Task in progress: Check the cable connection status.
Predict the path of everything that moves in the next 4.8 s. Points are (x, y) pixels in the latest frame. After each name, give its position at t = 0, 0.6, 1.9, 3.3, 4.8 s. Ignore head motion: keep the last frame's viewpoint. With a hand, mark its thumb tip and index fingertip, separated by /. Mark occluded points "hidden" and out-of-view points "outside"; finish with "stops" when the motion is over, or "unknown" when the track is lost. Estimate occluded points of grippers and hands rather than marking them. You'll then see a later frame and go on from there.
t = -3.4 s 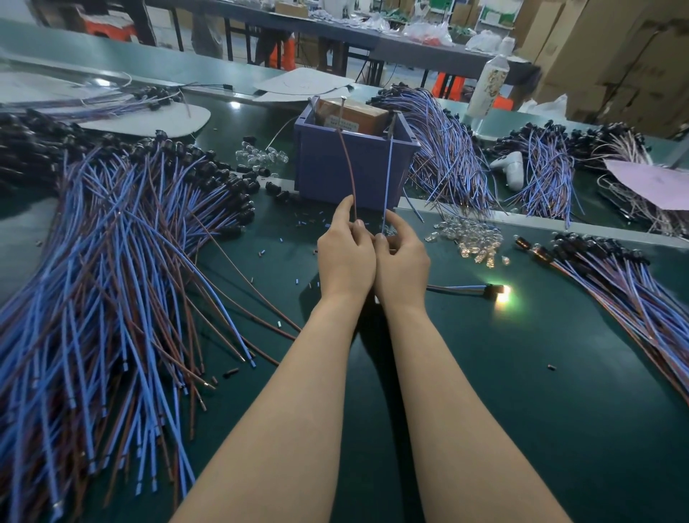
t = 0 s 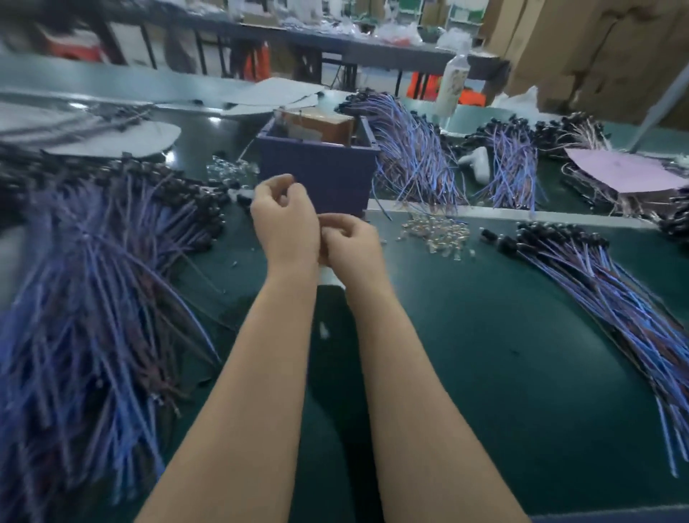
blue and brown cable with bulb socket: hidden hidden (361, 256) (362, 273) (411, 299)
left hand: (294, 190)/(295, 176) (140, 206)/(143, 196) (281, 225)/(298, 224) (323, 230)/(330, 233) (326, 231)/(329, 222)
right hand: (318, 232)/(308, 219) (193, 248)/(199, 251) (375, 239)/(382, 274) (379, 237)/(371, 240) (366, 247)/(376, 211)

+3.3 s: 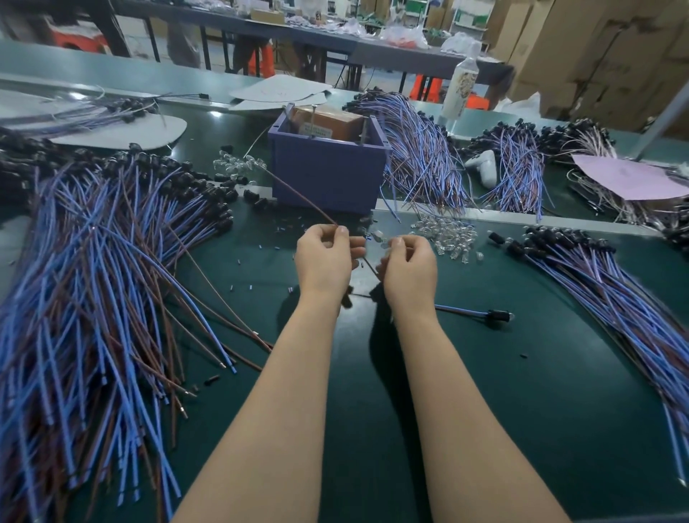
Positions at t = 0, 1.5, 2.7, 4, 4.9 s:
blue and brown cable with bulb socket: (377, 274) (426, 302) stops
left hand: (338, 229)/(346, 231) (342, 230)/(345, 221) stops
right hand: (395, 237)/(387, 240) (381, 247)/(393, 211) (376, 250)/(384, 213) (378, 249)/(385, 213) (377, 252)/(379, 214)

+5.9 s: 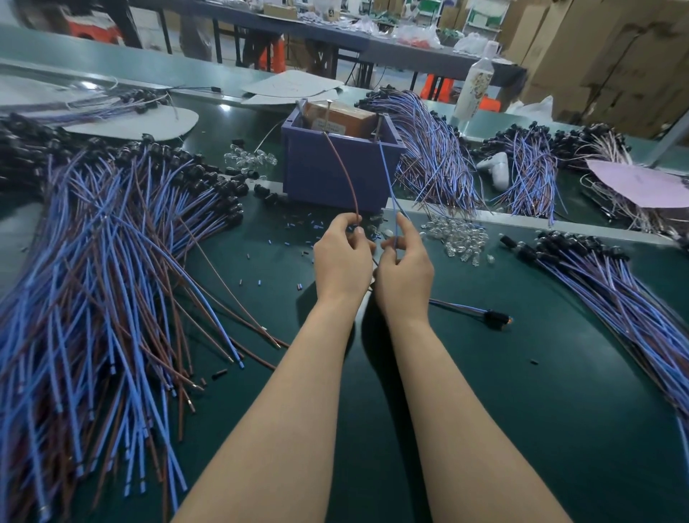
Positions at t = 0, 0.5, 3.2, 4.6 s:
blue and brown cable with bulb socket: (436, 302) (435, 302) (616, 326) hidden
left hand: (355, 226)/(358, 215) (355, 225)/(360, 215) (583, 293)/(574, 294) (170, 187)/(172, 182)
right hand: (390, 251)/(395, 213) (389, 252)/(391, 214) (661, 326)/(609, 322) (198, 234)/(198, 250)

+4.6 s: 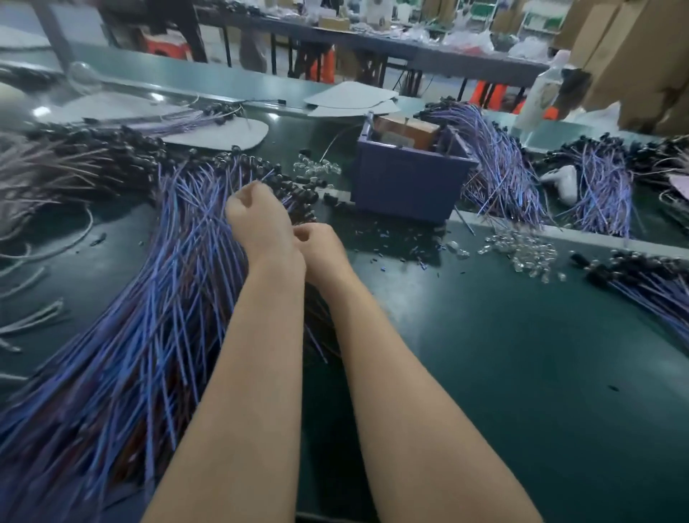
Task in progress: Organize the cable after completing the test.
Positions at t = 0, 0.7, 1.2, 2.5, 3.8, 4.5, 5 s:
blue and brown cable with bulb socket: hidden hidden (302, 235) (497, 255) (474, 240) (447, 249) (497, 291)
left hand: (265, 195)/(263, 190) (230, 188)/(230, 183) (244, 183)/(244, 169) (382, 231)/(386, 238) (429, 219)/(446, 221) (436, 242)/(443, 240) (416, 228)/(415, 212)
right hand: (281, 237)/(278, 252) (257, 227)/(250, 211) (321, 204)/(327, 197) (579, 260)/(563, 260) (507, 241)/(496, 262) (460, 243)/(449, 250) (447, 245)/(447, 243)

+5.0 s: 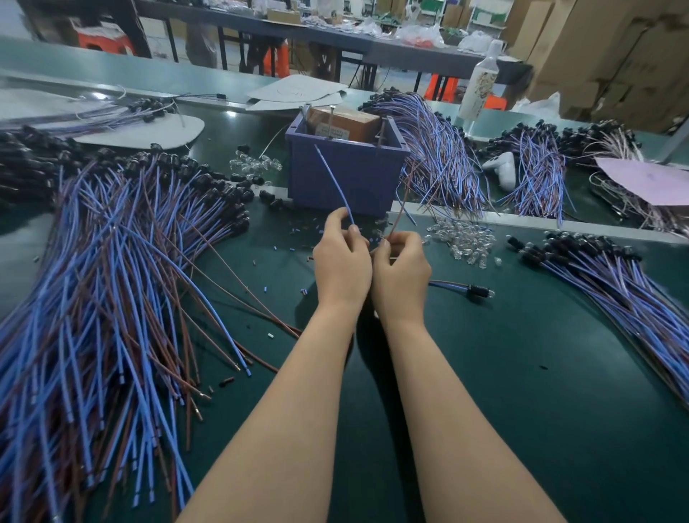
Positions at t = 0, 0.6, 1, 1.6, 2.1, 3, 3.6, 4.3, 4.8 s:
blue and brown cable with bulb socket: (434, 283) (432, 283) (432, 282) (433, 281) (432, 282) (433, 282) (432, 282) (470, 207) (628, 284)
left hand: (351, 224)/(350, 208) (354, 230)/(352, 220) (354, 229)/(354, 220) (354, 230)/(356, 220) (353, 229)/(353, 221) (352, 230)/(354, 221) (352, 231)/(353, 222) (480, 176)/(476, 194) (610, 268)/(587, 278)
right hand: (384, 239)/(385, 237) (369, 238)/(376, 238) (372, 241)/(374, 240) (374, 245)/(376, 240) (370, 246)/(372, 243) (373, 248)/(369, 243) (372, 247)/(367, 242) (426, 243)/(418, 245) (682, 286)/outside

